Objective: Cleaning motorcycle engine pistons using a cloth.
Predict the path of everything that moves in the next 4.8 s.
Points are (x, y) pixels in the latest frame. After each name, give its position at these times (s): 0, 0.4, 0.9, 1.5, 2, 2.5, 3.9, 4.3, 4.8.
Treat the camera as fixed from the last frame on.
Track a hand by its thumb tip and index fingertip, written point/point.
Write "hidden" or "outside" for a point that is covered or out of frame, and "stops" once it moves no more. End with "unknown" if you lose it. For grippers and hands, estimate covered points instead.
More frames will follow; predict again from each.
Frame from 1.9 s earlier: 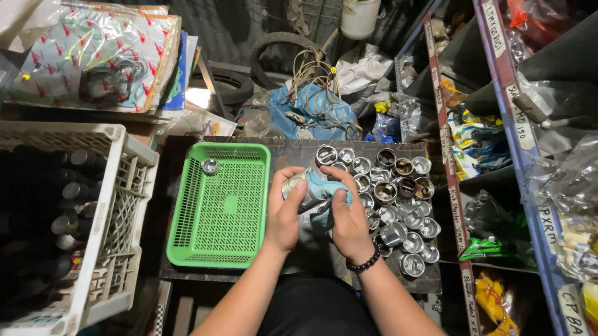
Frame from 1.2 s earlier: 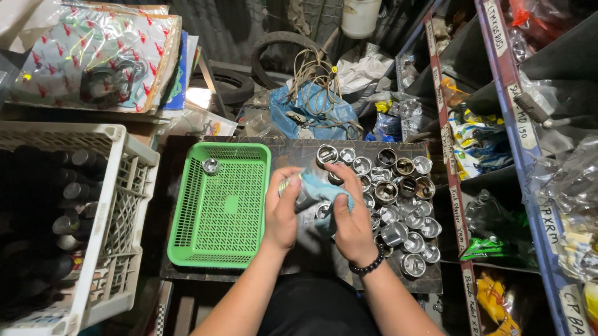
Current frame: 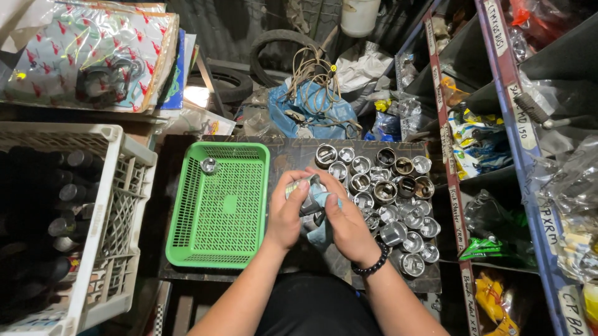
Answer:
light blue cloth: (320, 210) (326, 206) (322, 214) (324, 200) (324, 198) (330, 200) (330, 198) (328, 191) (327, 192)
left hand: (308, 181)/(314, 177) (311, 184)/(317, 179) (308, 184)/(310, 180) (312, 187)/(313, 181) (310, 184)/(306, 174) (323, 192)/(310, 175) (320, 192)/(312, 175) (320, 184)/(311, 168) (320, 185)/(310, 169)
right hand: (331, 193)/(307, 175) (328, 194)/(317, 197) (331, 200)/(312, 209) (327, 203)/(313, 212) (323, 198)/(308, 202) (327, 198)/(312, 202) (328, 195)/(312, 198) (327, 188)/(315, 189) (327, 190)/(316, 194)

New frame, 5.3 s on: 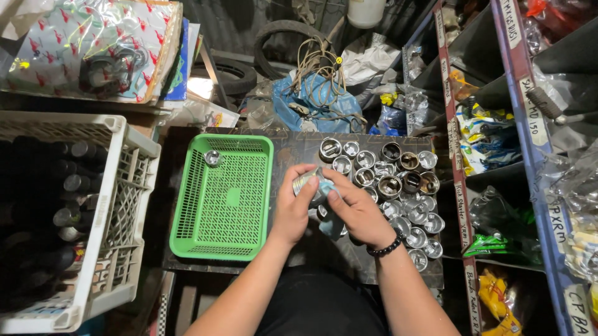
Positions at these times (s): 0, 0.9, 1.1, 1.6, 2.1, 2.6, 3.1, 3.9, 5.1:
light blue cloth: (326, 194) (326, 210) (325, 212) (324, 212) (324, 210) (328, 205) (327, 208) (327, 189) (331, 193)
right hand: (331, 193)/(318, 204) (340, 193)/(318, 206) (339, 194)/(320, 202) (330, 189)/(311, 196) (339, 187)/(320, 195) (336, 186)/(316, 194) (334, 194)/(316, 205) (331, 189)/(323, 202) (340, 181)/(327, 195)

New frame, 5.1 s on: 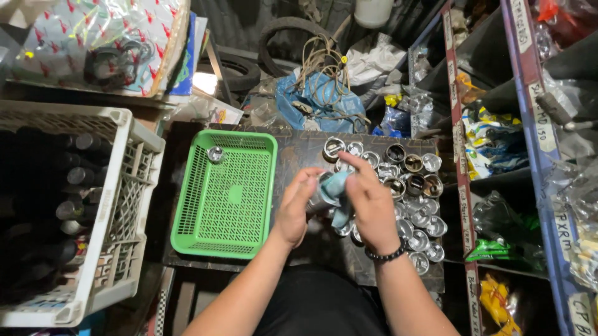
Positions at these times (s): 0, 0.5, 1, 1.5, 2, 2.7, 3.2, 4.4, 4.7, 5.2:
light blue cloth: (338, 191) (351, 194) (360, 191) (334, 195) (293, 189) (222, 213) (207, 223) (213, 232) stops
silver piston: (321, 190) (326, 187) (326, 182) (281, 184) (186, 196) (100, 208) (137, 215) (151, 217) stops
left hand: (313, 178)/(326, 170) (333, 196)/(333, 166) (333, 200)/(324, 165) (310, 197)/(294, 163) (275, 205)/(255, 175) (218, 223)/(194, 208) (205, 228)/(186, 218) (207, 236)/(188, 224) (210, 235)/(191, 223) (206, 231)/(197, 226)
right hand: (347, 179)/(333, 193) (362, 170)/(358, 193) (354, 172)/(363, 158) (324, 179)/(319, 173) (281, 191)/(276, 174) (221, 220)/(213, 199) (197, 225)/(194, 207) (203, 231)/(203, 217) stops

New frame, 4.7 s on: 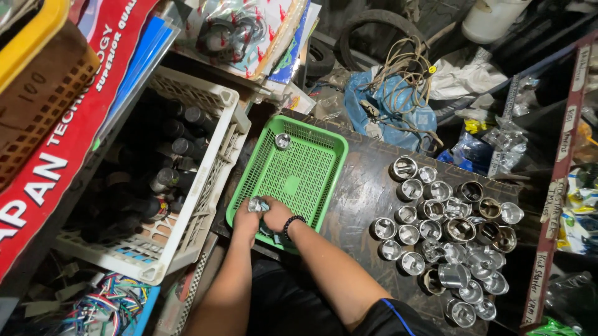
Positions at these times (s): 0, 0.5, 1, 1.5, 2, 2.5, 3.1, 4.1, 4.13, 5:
light blue cloth: (266, 217) (267, 216) (271, 213) (293, 218) (330, 213) (342, 217) (349, 198) (361, 202) (361, 203) (364, 208)
silver piston: (256, 205) (255, 205) (254, 204) (286, 229) stops
silver piston: (384, 228) (384, 228) (384, 228) (384, 228) (356, 211) (329, 196) (330, 197) (348, 193) (349, 193) (355, 190)
left hand: (261, 215)/(247, 198) (260, 210)/(251, 202) (262, 206)/(253, 203) (283, 200)/(273, 189) (321, 200)/(313, 185) (334, 197)/(320, 184) (326, 200)/(323, 190) (339, 198)/(337, 189) (339, 198)/(337, 189) (347, 190)/(343, 180)
right hand: (256, 214)/(261, 200) (259, 211)/(259, 200) (263, 206)/(259, 199) (290, 197)/(284, 186) (327, 198)/(324, 187) (344, 199)/(343, 186) (346, 201)/(344, 187) (366, 199)/(365, 184) (366, 199)/(366, 184) (372, 194)/(367, 186)

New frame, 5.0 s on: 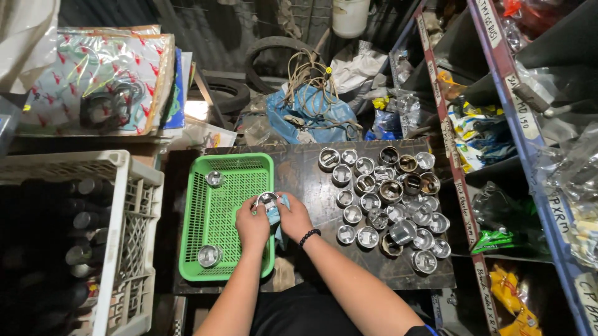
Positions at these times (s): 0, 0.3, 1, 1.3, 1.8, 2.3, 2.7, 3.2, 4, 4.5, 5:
light blue cloth: (278, 215) (275, 211) (273, 222) (276, 226) (281, 225) (290, 211) (270, 209) (274, 207) (278, 211) (277, 201) (279, 203)
silver piston: (267, 203) (265, 199) (261, 209) (264, 219) (273, 217) (273, 214) (266, 217) (273, 211) (274, 209) (273, 204) (276, 204)
left hand: (260, 205)/(256, 198) (259, 201)/(253, 193) (253, 210)/(247, 203) (257, 221)/(254, 216) (270, 218)/(264, 210) (269, 216)/(263, 208) (270, 216)/(264, 208) (270, 210)/(266, 200) (276, 211)/(269, 199) stops
right hand: (279, 200)/(275, 195) (277, 200)/(274, 191) (272, 211)/(272, 198) (274, 218)/(276, 210) (283, 216)/(283, 209) (290, 211)/(294, 200) (275, 217)/(276, 212) (274, 223)/(270, 213) (273, 221)/(280, 212) (274, 221)/(277, 209) (276, 221)/(282, 209)

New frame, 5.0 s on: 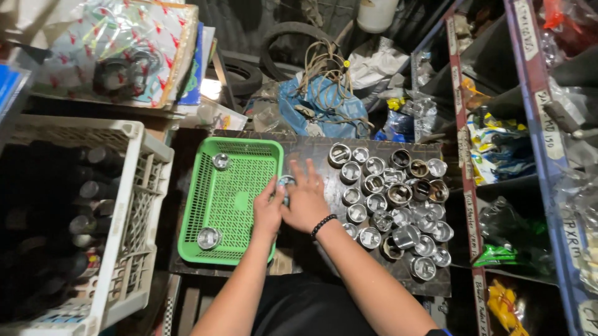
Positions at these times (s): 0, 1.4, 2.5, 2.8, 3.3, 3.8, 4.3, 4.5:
light blue cloth: (287, 185) (288, 190) (289, 179) (293, 182) (292, 182) (294, 194) (302, 190) (301, 192)
silver piston: (286, 186) (284, 186) (275, 179) (281, 181) (279, 176) (281, 180) (287, 180) (286, 180)
left hand: (284, 189)/(277, 175) (275, 181)/(278, 175) (257, 172)/(269, 168) (266, 171)/(277, 167) (266, 166)/(272, 161) (266, 167)/(275, 161) (275, 168)/(279, 165) (285, 170)/(283, 163)
right hand: (282, 203)/(289, 191) (276, 202)/(277, 192) (280, 188)/(284, 193) (293, 178)/(293, 192) (291, 178)/(290, 185) (296, 181)/(299, 198) (295, 182)/(303, 196) (295, 183)/(298, 194)

